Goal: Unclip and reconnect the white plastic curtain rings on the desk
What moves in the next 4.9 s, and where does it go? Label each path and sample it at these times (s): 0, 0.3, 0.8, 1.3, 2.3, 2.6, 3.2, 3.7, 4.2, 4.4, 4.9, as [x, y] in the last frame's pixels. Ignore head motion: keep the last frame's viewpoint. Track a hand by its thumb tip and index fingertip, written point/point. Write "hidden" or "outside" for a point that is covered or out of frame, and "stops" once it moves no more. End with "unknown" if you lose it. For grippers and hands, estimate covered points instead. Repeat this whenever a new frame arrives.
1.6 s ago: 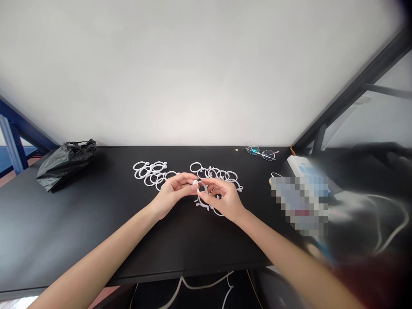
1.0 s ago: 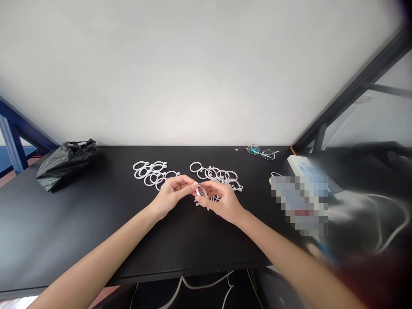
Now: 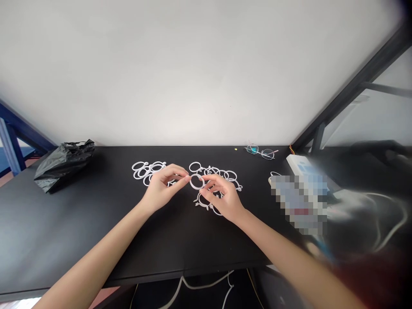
white plastic curtain ring: [196, 182] [180, 167] [170, 177] [171, 177] [171, 177] hidden hidden hidden hidden hidden hidden
white plastic curtain ring: hidden hidden hidden hidden [220, 179] [217, 180] [217, 181] [205, 194] [197, 184] [194, 185] [190, 193]
left hand: [189, 179]/[188, 180] [176, 168]/[176, 169] [168, 168]/[170, 169] [164, 172]/[168, 173] [167, 173]/[170, 174] [170, 173]/[171, 175] [188, 183]/[191, 175] [201, 198]/[208, 186] [193, 181]/[197, 177] [191, 179]/[196, 177] [201, 189]/[199, 191]
right hand: [200, 192]/[200, 181] [203, 189]/[201, 183] [204, 187]/[201, 185] [204, 189]/[200, 191] [215, 179]/[213, 176] [213, 180]/[212, 180] [213, 177]/[209, 178] [206, 185]/[202, 187] [204, 191]/[201, 182] [204, 190]/[200, 184] [199, 194]/[196, 194]

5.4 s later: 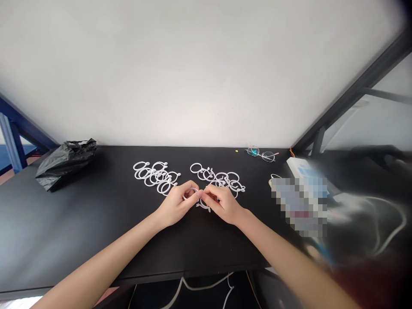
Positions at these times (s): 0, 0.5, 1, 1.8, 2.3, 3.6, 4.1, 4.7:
white plastic curtain ring: [192, 194] [193, 194] [193, 194] [196, 187] [199, 186] [201, 194] [202, 196] [195, 187]
left hand: [202, 190]/[197, 197] [202, 191]/[198, 198] [203, 191]/[200, 196] [203, 192]/[201, 182] [202, 191]/[199, 182] [206, 199]/[203, 200] [207, 201]/[203, 207] [199, 188]/[189, 200]
right hand: [202, 195]/[206, 204] [202, 195]/[204, 203] [203, 193]/[203, 199] [207, 188]/[206, 193] [209, 187]/[209, 193] [207, 186]/[207, 192] [204, 189]/[204, 194] [205, 188]/[205, 191]

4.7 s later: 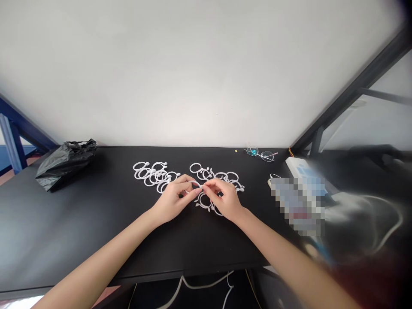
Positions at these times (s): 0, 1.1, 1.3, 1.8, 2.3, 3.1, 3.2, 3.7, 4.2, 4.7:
white plastic curtain ring: hidden [207, 200] [204, 198] [198, 184] [198, 181] [199, 182] [200, 185] [200, 190] [181, 178] hidden
white plastic curtain ring: [205, 201] [205, 201] [203, 199] [197, 186] [198, 188] [200, 200] stops
left hand: [198, 187]/[189, 200] [204, 212]/[205, 200] [203, 206]/[200, 206] [197, 187]/[199, 189] [194, 181]/[195, 186] [197, 184]/[192, 186] [200, 189]/[195, 189] [202, 194]/[196, 194] [188, 182]/[188, 176] [177, 181]/[182, 177]
right hand: [205, 188]/[205, 191] [215, 176]/[214, 181] [215, 176]/[214, 180] [207, 185]/[205, 179] [204, 186]/[206, 184] [207, 186]/[203, 182] [206, 186]/[202, 180] [205, 187]/[204, 190] [201, 196]/[201, 189] [202, 197]/[201, 200]

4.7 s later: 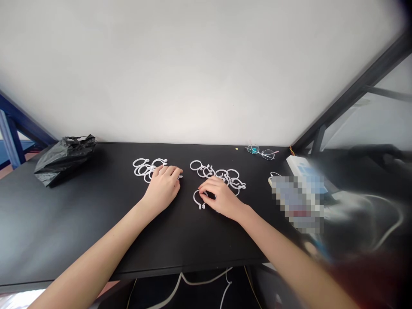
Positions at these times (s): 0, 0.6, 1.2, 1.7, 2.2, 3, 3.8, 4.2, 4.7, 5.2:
left hand: [176, 178]/[182, 174] [181, 179]/[183, 174] [193, 192]/[201, 189] [195, 191]/[187, 201] [194, 190]/[188, 202] [199, 194]/[196, 199] [203, 202]/[204, 195] [203, 202]/[198, 202] [203, 202]/[197, 205] [204, 202]/[199, 206]
right hand: [201, 194]/[201, 197] [202, 192]/[201, 195] [206, 183]/[204, 188] [208, 184]/[202, 184] [200, 192]/[199, 191] [198, 195]/[201, 194] [202, 189]/[206, 192] [202, 189]/[212, 197] stops

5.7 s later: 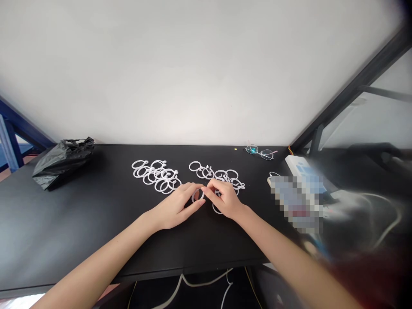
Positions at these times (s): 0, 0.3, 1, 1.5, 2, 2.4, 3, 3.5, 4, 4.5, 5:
white plastic curtain ring: [198, 196] [199, 193] [195, 195] [195, 197] [189, 201] hidden hidden hidden hidden hidden hidden
white plastic curtain ring: hidden hidden [207, 172] [207, 172] [207, 172] [207, 172] [208, 179] [213, 170] [195, 184] [195, 192] [195, 193]
left hand: [204, 200]/[206, 196] [199, 194]/[202, 183] [180, 180]/[181, 179] [174, 179]/[181, 180] [195, 199]/[196, 198] [187, 188]/[191, 191] [191, 190]/[193, 193] [194, 191]/[197, 191] [202, 189]/[203, 185] [203, 201]/[202, 186] [204, 200]/[202, 189]
right hand: [204, 189]/[210, 197] [204, 187]/[205, 192] [200, 192]/[204, 195] [199, 195]/[203, 195] [201, 192]/[198, 190] [206, 189]/[202, 188] [210, 186]/[205, 187] [214, 178]/[210, 179] [198, 197]/[201, 198] [202, 191]/[200, 191] [203, 189]/[201, 192]

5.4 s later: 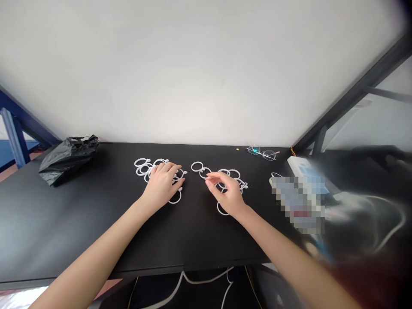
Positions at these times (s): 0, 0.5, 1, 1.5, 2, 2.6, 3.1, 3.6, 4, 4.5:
white plastic curtain ring: [197, 167] [197, 167] [200, 170] [199, 186] [197, 188] [198, 189] [200, 191] [184, 181] [185, 179] hidden
white plastic curtain ring: [205, 173] [205, 173] [205, 173] [205, 173] [205, 173] [205, 173] [205, 173] [205, 173] [204, 179] [204, 183]
left hand: [183, 177]/[183, 169] [192, 175]/[193, 167] [201, 171]/[202, 172] [205, 181]/[204, 186] [202, 179]/[197, 192] [203, 189]/[199, 188] [205, 188]/[200, 196] [195, 186]/[187, 178] [195, 181]/[193, 173] [199, 184]/[200, 182]
right hand: [208, 182]/[206, 178] [211, 180]/[208, 179] [214, 178]/[211, 177] [206, 183]/[205, 179] [204, 186]/[203, 178] [205, 192]/[210, 200] [208, 191]/[212, 204] [207, 185]/[205, 185] [208, 184]/[206, 188] [205, 187]/[203, 189]

